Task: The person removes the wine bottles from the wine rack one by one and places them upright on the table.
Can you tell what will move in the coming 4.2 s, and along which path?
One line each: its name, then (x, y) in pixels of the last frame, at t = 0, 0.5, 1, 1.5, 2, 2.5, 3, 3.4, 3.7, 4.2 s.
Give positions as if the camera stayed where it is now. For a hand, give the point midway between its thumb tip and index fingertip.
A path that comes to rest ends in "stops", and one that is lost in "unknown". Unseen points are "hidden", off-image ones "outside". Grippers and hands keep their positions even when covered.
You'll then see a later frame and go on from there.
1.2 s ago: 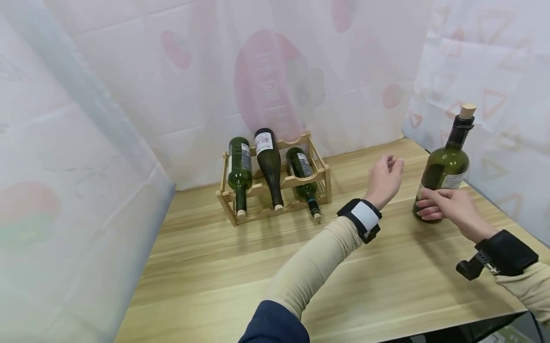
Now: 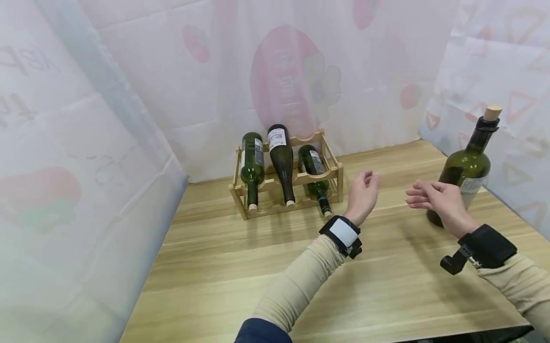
left hand: (367, 171) (353, 174) (341, 178) (336, 180) (331, 183) (327, 184) (325, 186) (323, 187) (322, 189) (316, 192)
right hand: (406, 184) (394, 183) (388, 182) (387, 182) (378, 182) (371, 183) (364, 183) (359, 183) stops

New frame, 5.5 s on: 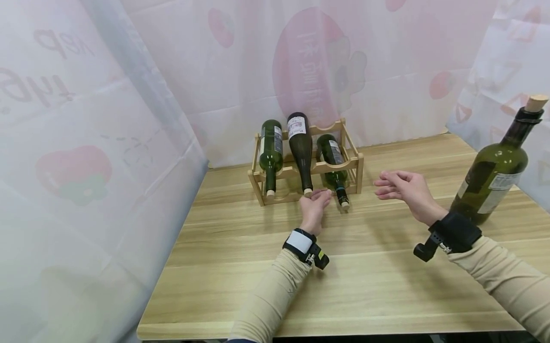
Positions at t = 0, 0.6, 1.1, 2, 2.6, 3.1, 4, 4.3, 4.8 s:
dark tapered wine bottle with white label: (301, 149) (301, 149) (300, 148) (300, 148) (301, 147) (310, 149) (321, 152) (324, 153) (329, 153)
left hand: (318, 189) (306, 178) (303, 174) (304, 175) (304, 175) (312, 179) (326, 187) (332, 189) (338, 189)
right hand: (373, 175) (373, 175) (372, 175) (350, 175) (327, 162) (311, 161) (316, 162) (320, 162) (325, 161)

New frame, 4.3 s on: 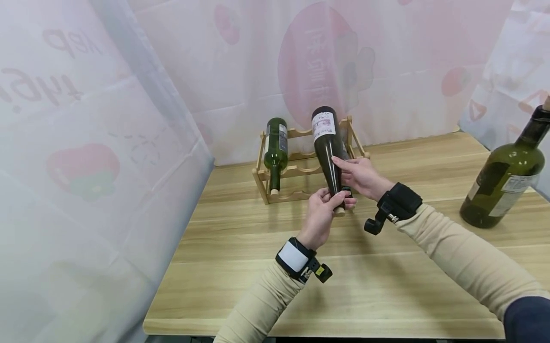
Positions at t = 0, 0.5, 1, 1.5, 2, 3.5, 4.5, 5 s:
dark tapered wine bottle with white label: (329, 152) (334, 152) (340, 152) (344, 152) (350, 151) (364, 151) (371, 150) (374, 151)
left hand: (336, 189) (342, 189) (349, 190) (356, 191) (361, 190) (376, 192) (384, 192) (388, 193)
right hand: (325, 161) (330, 161) (336, 161) (342, 160) (347, 160) (360, 160) (369, 160) (373, 161)

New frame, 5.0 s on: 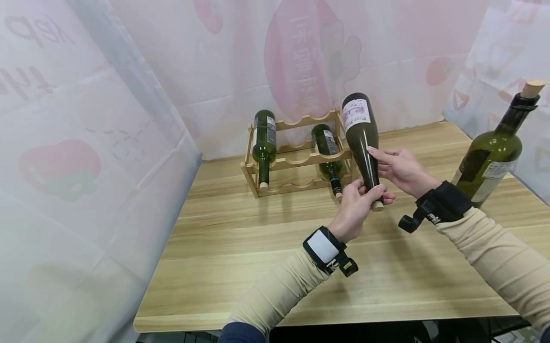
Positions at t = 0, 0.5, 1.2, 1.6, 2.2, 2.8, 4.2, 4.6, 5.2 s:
dark tapered wine bottle with white label: (363, 142) (368, 142) (371, 142) (372, 142) (376, 144) (383, 144) (392, 146) (395, 145) (396, 145)
left hand: (376, 184) (380, 185) (384, 186) (386, 186) (390, 188) (397, 190) (405, 192) stops
right hand: (361, 152) (366, 153) (369, 153) (371, 153) (374, 154) (382, 155) (391, 156) (393, 156) (396, 155)

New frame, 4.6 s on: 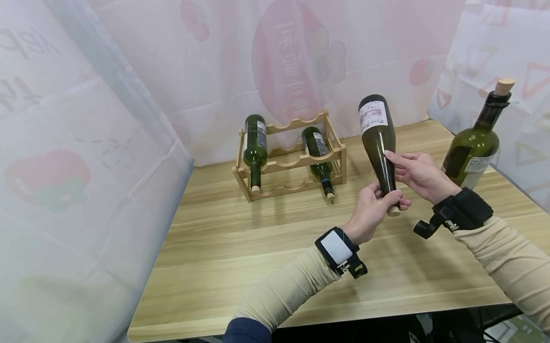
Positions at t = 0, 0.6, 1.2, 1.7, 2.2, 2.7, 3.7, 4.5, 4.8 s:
dark tapered wine bottle with white label: (380, 145) (381, 144) (384, 144) (388, 144) (391, 143) (392, 144) (400, 147) (402, 150) (404, 150)
left hand: (393, 190) (394, 189) (399, 189) (402, 191) (404, 191) (404, 190) (409, 187) (409, 187) (408, 181)
right hand: (379, 155) (382, 155) (384, 154) (388, 155) (390, 155) (391, 155) (401, 155) (392, 161) (390, 161)

